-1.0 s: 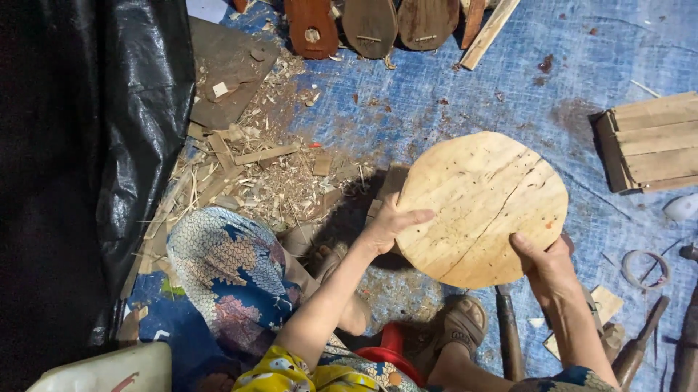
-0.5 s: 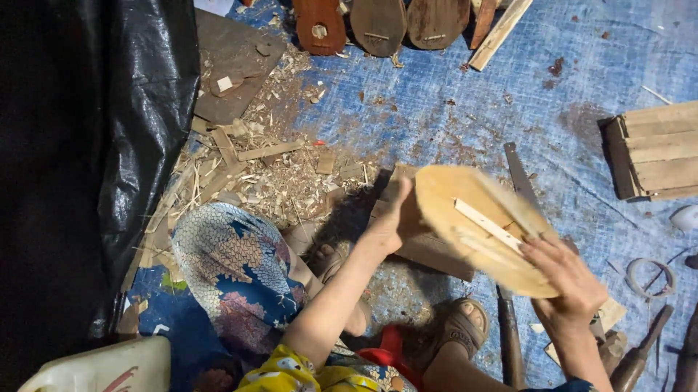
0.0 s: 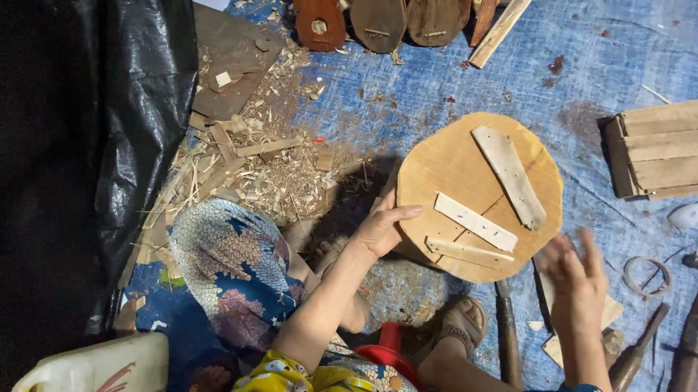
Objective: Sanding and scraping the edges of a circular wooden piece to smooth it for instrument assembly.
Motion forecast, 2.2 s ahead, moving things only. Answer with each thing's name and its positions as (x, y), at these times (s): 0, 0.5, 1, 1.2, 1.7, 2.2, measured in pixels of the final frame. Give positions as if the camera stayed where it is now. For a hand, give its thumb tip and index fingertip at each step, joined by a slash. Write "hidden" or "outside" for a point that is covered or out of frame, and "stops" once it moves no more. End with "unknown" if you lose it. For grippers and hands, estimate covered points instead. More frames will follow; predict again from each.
round wooden disc with braces: (480, 197) (419, 170) (461, 260) (529, 264) (642, 256) (638, 237)
left hand: (415, 214)/(421, 183) (381, 198)/(378, 170) (410, 210)/(415, 210) (428, 217)/(425, 201) (437, 228)/(429, 202) (435, 229)/(429, 202)
right hand: (568, 253)/(577, 228) (519, 307)/(516, 297) (487, 296)/(496, 267) (528, 306)/(534, 296) (629, 273)/(622, 268) (623, 266)/(617, 267)

